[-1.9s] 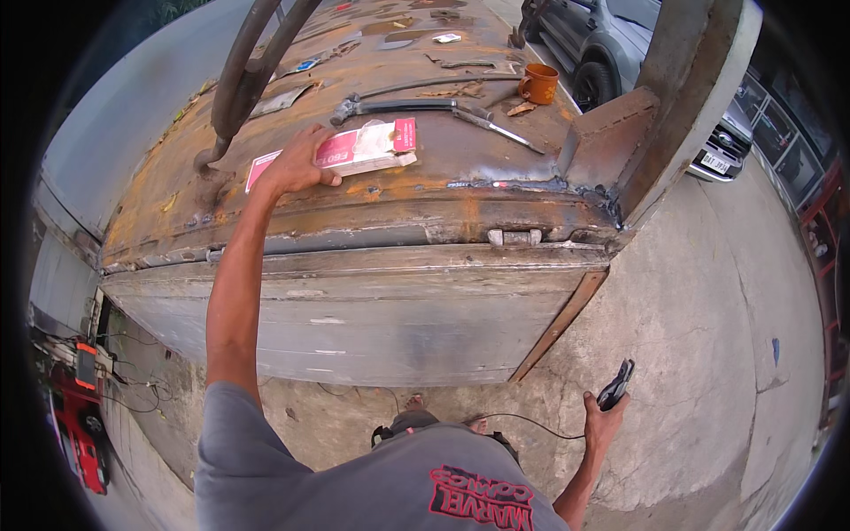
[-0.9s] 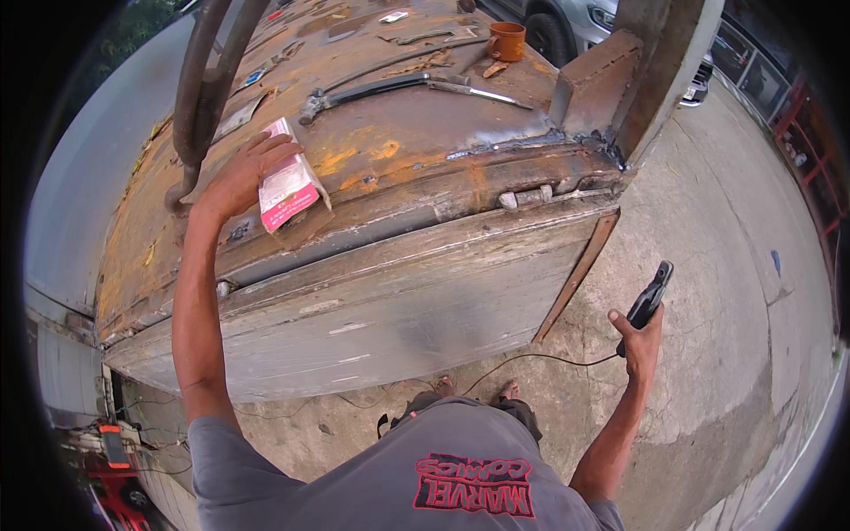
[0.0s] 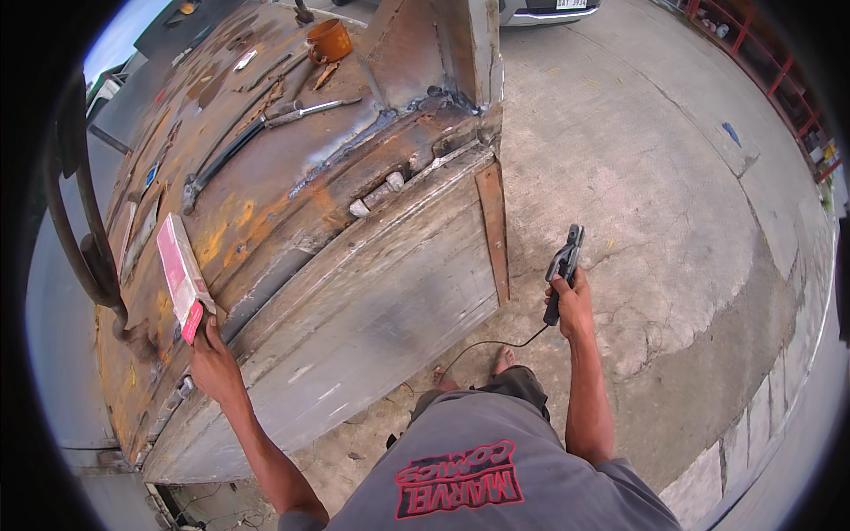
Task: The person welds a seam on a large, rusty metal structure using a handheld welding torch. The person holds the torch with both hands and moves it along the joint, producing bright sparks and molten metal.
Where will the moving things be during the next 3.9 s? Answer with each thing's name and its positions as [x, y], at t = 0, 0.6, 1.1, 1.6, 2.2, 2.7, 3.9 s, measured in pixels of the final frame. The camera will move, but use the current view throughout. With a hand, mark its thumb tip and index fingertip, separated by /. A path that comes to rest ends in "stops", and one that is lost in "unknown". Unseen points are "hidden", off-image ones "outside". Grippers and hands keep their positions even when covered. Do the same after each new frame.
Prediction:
black electrode holder: [564, 269] [556, 261] [563, 285] [565, 304] [556, 300] [542, 302] [488, 368]
thin gray welding rod: hidden hidden hidden [236, 413] [490, 435] [472, 374] hidden
left hand: [209, 322]/[203, 326] [189, 335]/[180, 330] [200, 346]/[195, 350] [263, 460]/[258, 460] [419, 415]/[418, 409] [495, 404]/[496, 392] [374, 451]/[374, 428]
right hand: [552, 275]/[555, 270] [548, 270]/[548, 266] [553, 296]/[554, 290] [558, 317]/[557, 310] [564, 311]/[549, 288] [546, 347]/[540, 299] [513, 383]/[489, 352]

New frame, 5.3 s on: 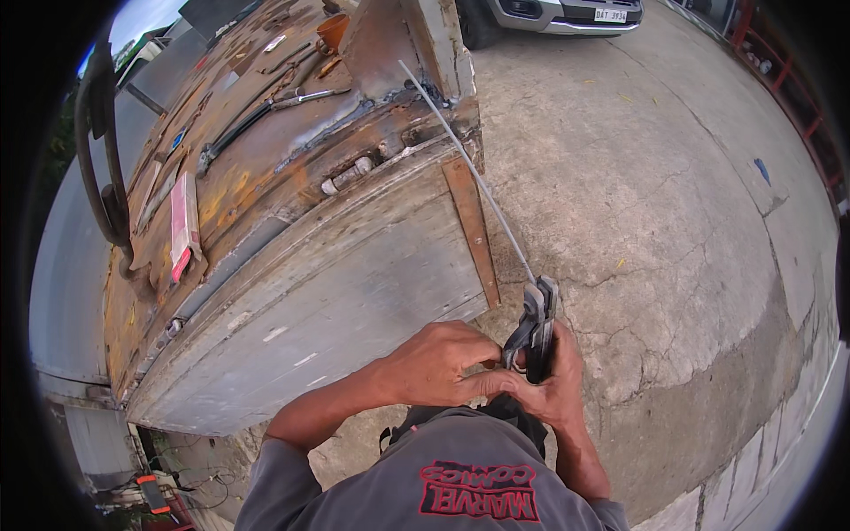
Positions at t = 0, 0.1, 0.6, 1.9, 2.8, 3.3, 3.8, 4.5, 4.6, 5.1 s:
black electrode holder: [538, 325] [534, 324] [464, 347] [419, 292] [409, 295] stops
thin gray welding rod: [473, 167] [483, 156] [464, 183] [421, 181] [415, 172] [409, 169] [409, 171] [413, 172] [417, 171] [408, 172]
left hand: [505, 393]/[494, 364] [505, 385]/[485, 366] [418, 382]/[400, 364] [378, 315]/[373, 307] [371, 318]/[360, 308] stops
right hand: [492, 373]/[536, 313] [485, 370]/[529, 311] [410, 376]/[473, 330] [374, 322]/[439, 286] [373, 324]/[438, 290] [370, 319]/[432, 284] stops

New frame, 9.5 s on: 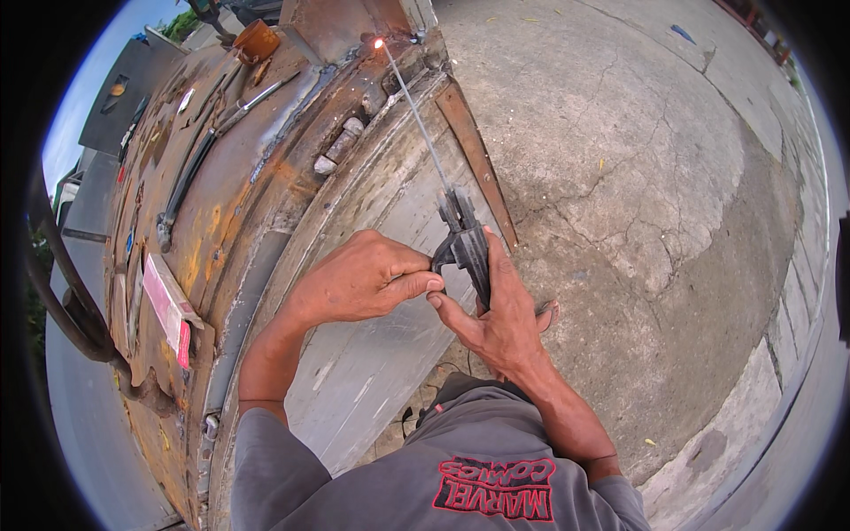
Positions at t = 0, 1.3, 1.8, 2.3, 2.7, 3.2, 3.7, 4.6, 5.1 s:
black electrode holder: [467, 243] [507, 244] [462, 247] [461, 240] [459, 241] [457, 238] [462, 242] [457, 239] [464, 240]
thin gray welding rod: [417, 115] [441, 103] [409, 116] [410, 115] [408, 116] [407, 116] [414, 117] [406, 119] [415, 114]
left hand: [441, 286]/[411, 287] [442, 292]/[437, 275] [442, 286]/[409, 280] [430, 272]/[401, 272] [433, 274]/[400, 274] [431, 272]/[401, 273] [434, 278]/[403, 275] [430, 276]/[400, 276] [434, 275]/[408, 273]
right hand: [434, 301]/[490, 225] [509, 254]/[488, 224] [429, 306]/[486, 226] [427, 299]/[481, 222] stops

